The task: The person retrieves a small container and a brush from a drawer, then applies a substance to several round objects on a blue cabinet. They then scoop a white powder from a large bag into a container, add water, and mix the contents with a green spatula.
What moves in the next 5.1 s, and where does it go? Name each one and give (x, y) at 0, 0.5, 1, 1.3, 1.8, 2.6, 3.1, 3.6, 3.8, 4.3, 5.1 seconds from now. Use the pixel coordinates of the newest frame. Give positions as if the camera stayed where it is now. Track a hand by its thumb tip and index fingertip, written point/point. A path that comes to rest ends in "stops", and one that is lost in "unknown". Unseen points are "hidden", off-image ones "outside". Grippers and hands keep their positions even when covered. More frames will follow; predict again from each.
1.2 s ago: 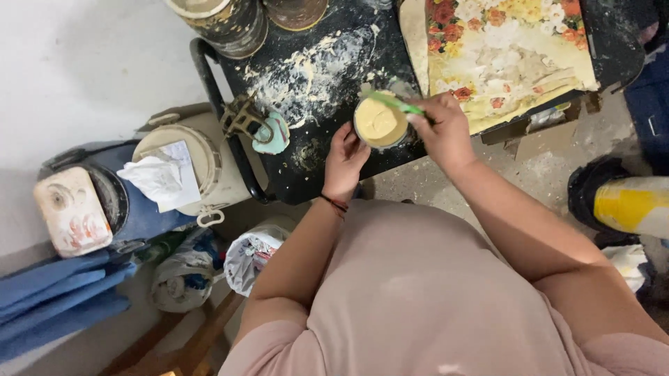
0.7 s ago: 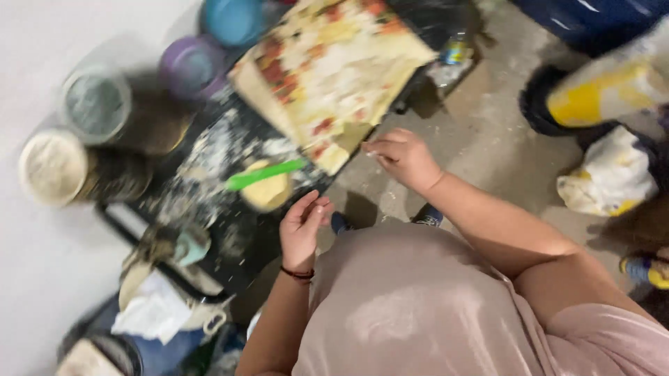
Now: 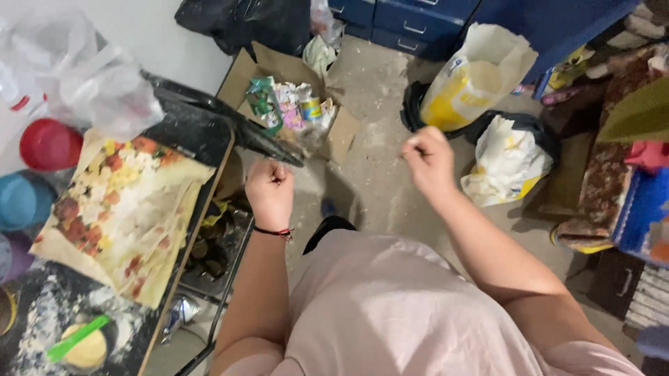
green spatula: (78, 337) (78, 337) (78, 337) (78, 337) (78, 337) (78, 337) (78, 337) (65, 324) (71, 299) (68, 275) (96, 246)
metal bowl of yellow plaster: (84, 348) (84, 348) (84, 348) (84, 348) (84, 348) (84, 348) (84, 348) (84, 348) (88, 343) (89, 314) (94, 256)
brass flask filled with plaster: hidden hidden outside outside outside (171, 215) (165, 201) stops
left hand: (283, 172)/(281, 180) (312, 77)/(292, 63) (306, 15)/(294, 15) outside (326, 45)/(313, 48) (326, 309)/(311, 311) (225, 332)/(215, 333) outside/(112, 368) (93, 367)/(97, 355) (69, 331)/(81, 296) (69, 270)/(78, 243)
right hand: (405, 146)/(406, 153) (375, 9)/outside outside outside outside (202, 219)/(146, 206) (160, 269)/(115, 265) (75, 329)/(81, 318) (90, 314)/(96, 314) (89, 277)/(63, 278) (93, 240)/(112, 226)

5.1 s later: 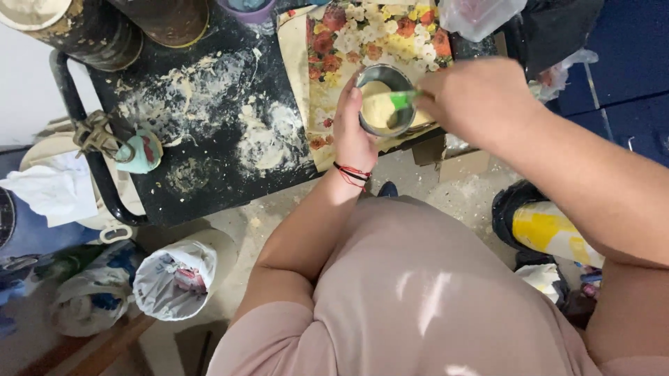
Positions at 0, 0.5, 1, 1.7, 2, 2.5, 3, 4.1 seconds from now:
green spatula: (401, 99) (405, 124) (446, 103) (440, 107) (404, 112) (399, 126) (439, 110) (436, 113)
metal bowl of yellow plaster: (384, 101) (382, 99) (361, 97) (369, 96) (391, 99) (392, 97) (356, 98) (355, 107)
left hand: (357, 90)/(364, 69) (352, 87)/(358, 70) (328, 92)/(345, 81) (333, 88)/(349, 76) (362, 85)/(375, 67) (350, 85)/(366, 66) (313, 94)/(339, 79) (308, 101)/(339, 82)
right hand: (419, 97)/(445, 104) (427, 123)/(434, 120) (469, 105)/(473, 105) (470, 112)/(473, 101) (430, 112)/(433, 104) (427, 123)/(427, 123) (461, 109)/(466, 102) (459, 115)/(450, 108)

